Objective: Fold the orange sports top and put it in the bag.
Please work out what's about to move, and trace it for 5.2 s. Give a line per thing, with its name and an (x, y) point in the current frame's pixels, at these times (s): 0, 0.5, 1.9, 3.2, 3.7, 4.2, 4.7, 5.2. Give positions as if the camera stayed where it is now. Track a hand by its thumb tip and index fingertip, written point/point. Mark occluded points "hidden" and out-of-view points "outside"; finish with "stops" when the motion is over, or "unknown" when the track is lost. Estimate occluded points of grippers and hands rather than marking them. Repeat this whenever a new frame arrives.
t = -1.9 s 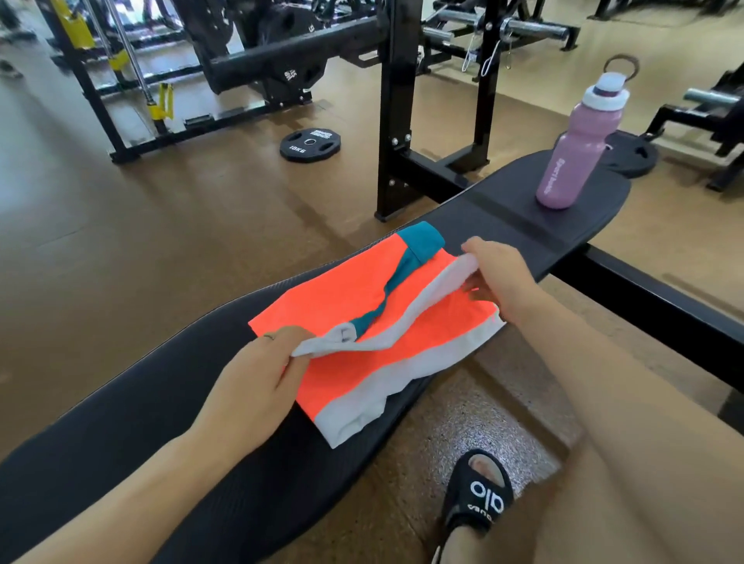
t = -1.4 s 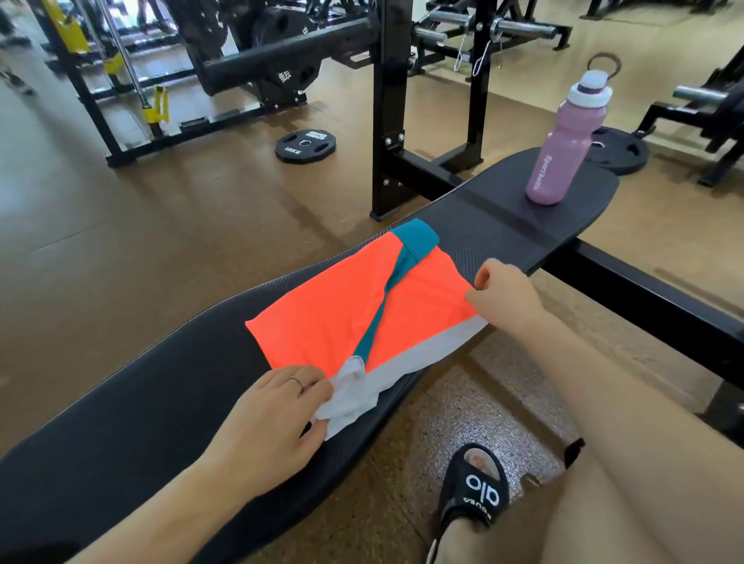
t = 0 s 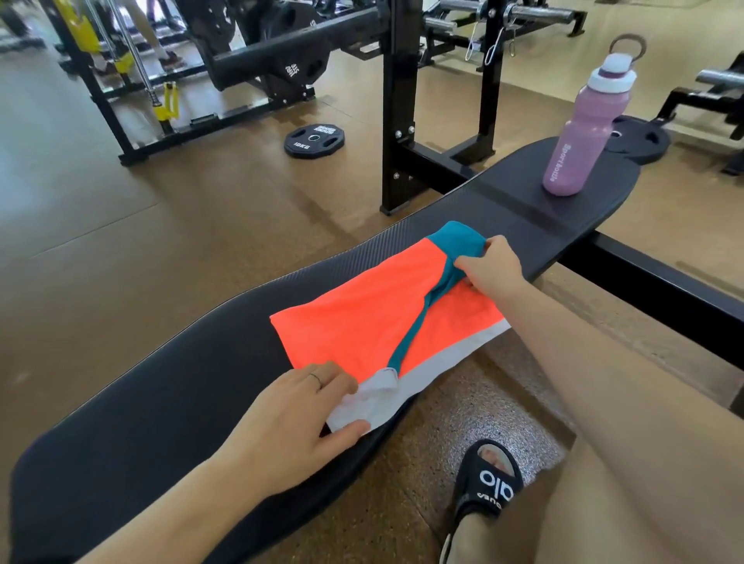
orange sports top: (386, 320) (385, 324) (392, 311) (287, 393) (322, 389) (308, 384) stops
left hand: (363, 420)/(352, 400) (311, 330)/(284, 337) (308, 321)/(290, 324) (264, 295)/(250, 288) (284, 312)/(273, 288) (314, 472)/(303, 460) (289, 520)/(289, 507) (309, 467)/(290, 393)
right hand: (458, 261)/(479, 248) (450, 266)/(484, 255) (317, 367)/(329, 306) (318, 350)/(343, 375) (364, 378)/(377, 379) (369, 385)/(384, 385) (374, 387)/(386, 369) (323, 418)/(330, 369)

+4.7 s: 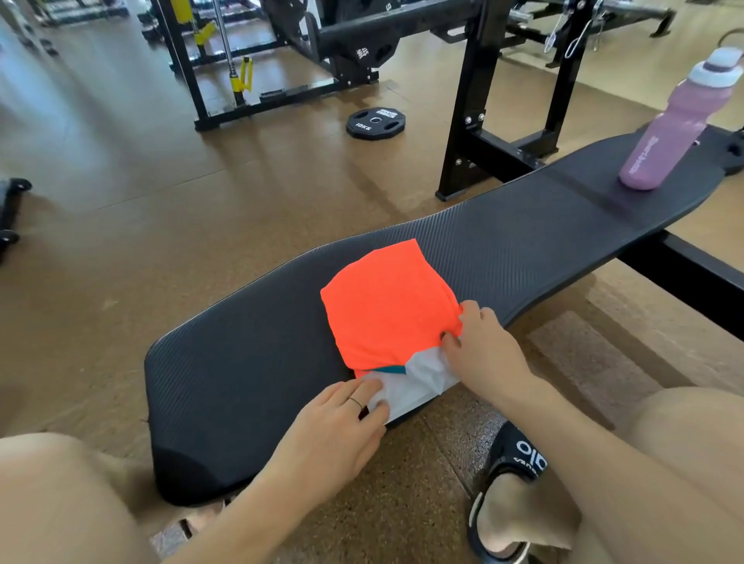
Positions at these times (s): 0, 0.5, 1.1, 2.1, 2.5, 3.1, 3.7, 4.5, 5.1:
orange sports top: (391, 322) (389, 319) (389, 315) (378, 330) (376, 341) (377, 324) (368, 318) (374, 330) (472, 323)
left hand: (375, 423)/(372, 414) (392, 385)/(378, 324) (391, 415)/(389, 341) (343, 354)/(368, 350) (360, 427)/(369, 392) (343, 331)/(363, 345) (325, 302)/(328, 300) (392, 302)/(358, 314) (476, 306)/(483, 302)
right hand: (451, 331)/(461, 318) (405, 349)/(409, 313) (404, 375)/(397, 320) (432, 415)/(400, 341) (430, 412)/(396, 352) (412, 353)/(405, 354) (405, 294)/(408, 300) (398, 286)/(424, 275) (486, 267)/(472, 288)

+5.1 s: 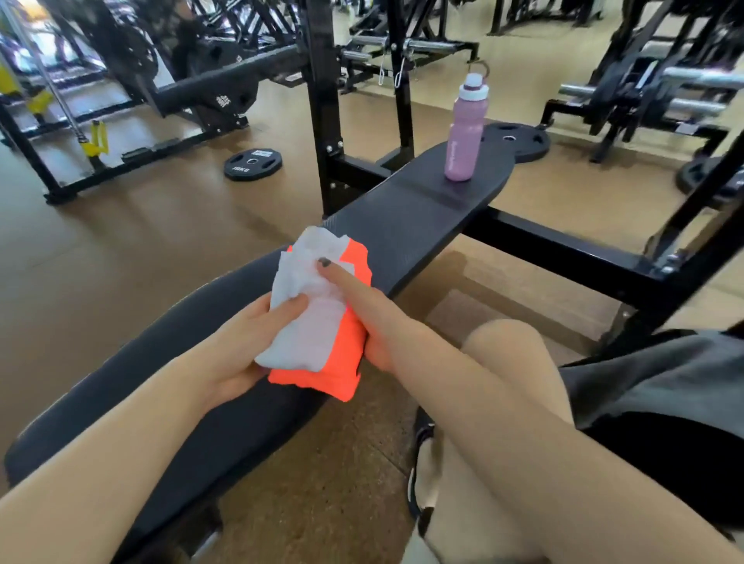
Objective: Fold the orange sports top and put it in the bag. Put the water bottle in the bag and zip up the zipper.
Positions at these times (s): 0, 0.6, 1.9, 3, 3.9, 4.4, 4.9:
orange sports top: (321, 312) (592, 281) (605, 468) hidden hidden hidden (645, 499)
pink water bottle: (466, 131) (466, 131) (466, 131) (466, 131) (462, 133) (571, 158) outside
gray and black backpack: (663, 424) (663, 424) (668, 468) (617, 481) stops
left hand: (311, 295)/(326, 292) (522, 294)/(537, 311) (616, 378)/(610, 369) (485, 229)/(484, 232) (429, 236)/(414, 206) (513, 248)/(486, 195) outside
right hand: (310, 263)/(326, 285) (594, 303)/(589, 263) (607, 478)/(605, 436) (509, 279)/(507, 241) (437, 166)/(465, 161) (479, 212)/(512, 193) unknown

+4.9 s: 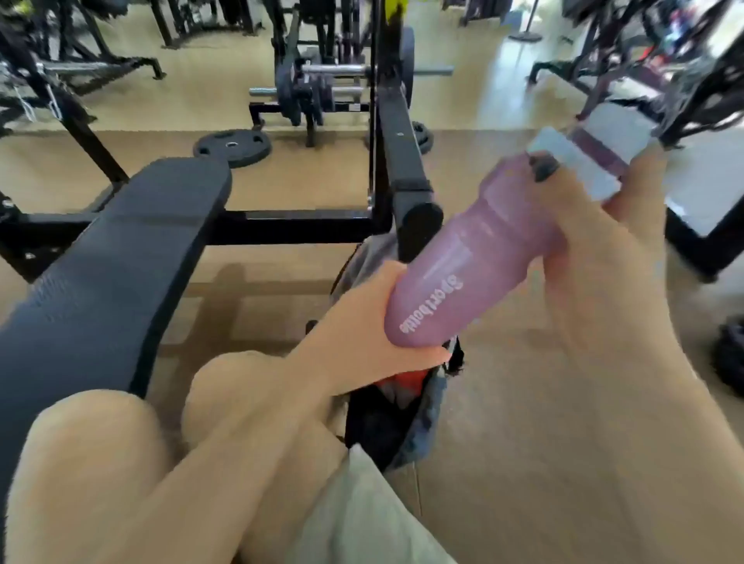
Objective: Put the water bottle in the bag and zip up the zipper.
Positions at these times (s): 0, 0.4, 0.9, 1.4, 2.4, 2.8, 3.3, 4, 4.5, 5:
pink water bottle: (500, 233) (631, 378) (539, 292) (546, 258) (604, 335) (568, 353) (568, 341) (515, 344) (480, 313) (480, 313)
gray and black backpack: (393, 378) (393, 378) (393, 378) (371, 325) (393, 335) (396, 337) (393, 335) (401, 334) (388, 323) (394, 325)
left hand: (450, 357)/(425, 291) (501, 404)/(498, 356) (510, 345)/(498, 312) (522, 301)/(502, 257) (514, 396)/(521, 339) (513, 402)/(490, 351) (523, 382)/(496, 353) (461, 401)/(456, 386) (410, 377)/(408, 353) (419, 376)/(425, 359)
right hand: (526, 177)/(562, 140) (637, 346)/(689, 324) (527, 311)/(530, 295) (463, 363)/(454, 354) (495, 408)/(505, 424) (493, 420)/(499, 431) (494, 419)/(492, 429) (493, 411)/(491, 411) (430, 403)/(426, 383) (427, 367)/(422, 373)

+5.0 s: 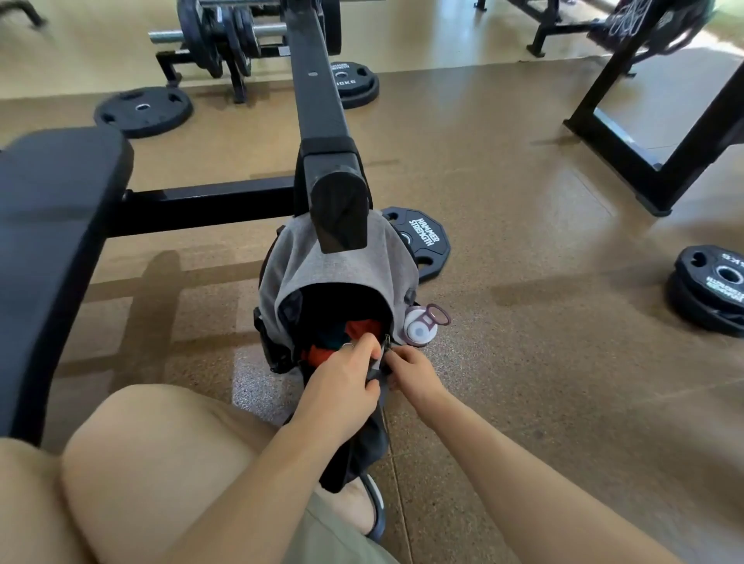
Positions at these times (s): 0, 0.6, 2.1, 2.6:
gray and black backpack: (337, 320) (347, 326) (330, 322) (306, 309)
left hand: (373, 375)/(376, 357) (405, 373)/(404, 352) (243, 286)/(251, 324) (222, 285)/(215, 318)
right hand: (385, 357)/(379, 365) (421, 351)/(425, 353) (365, 333)/(355, 319) (305, 295)/(288, 285)

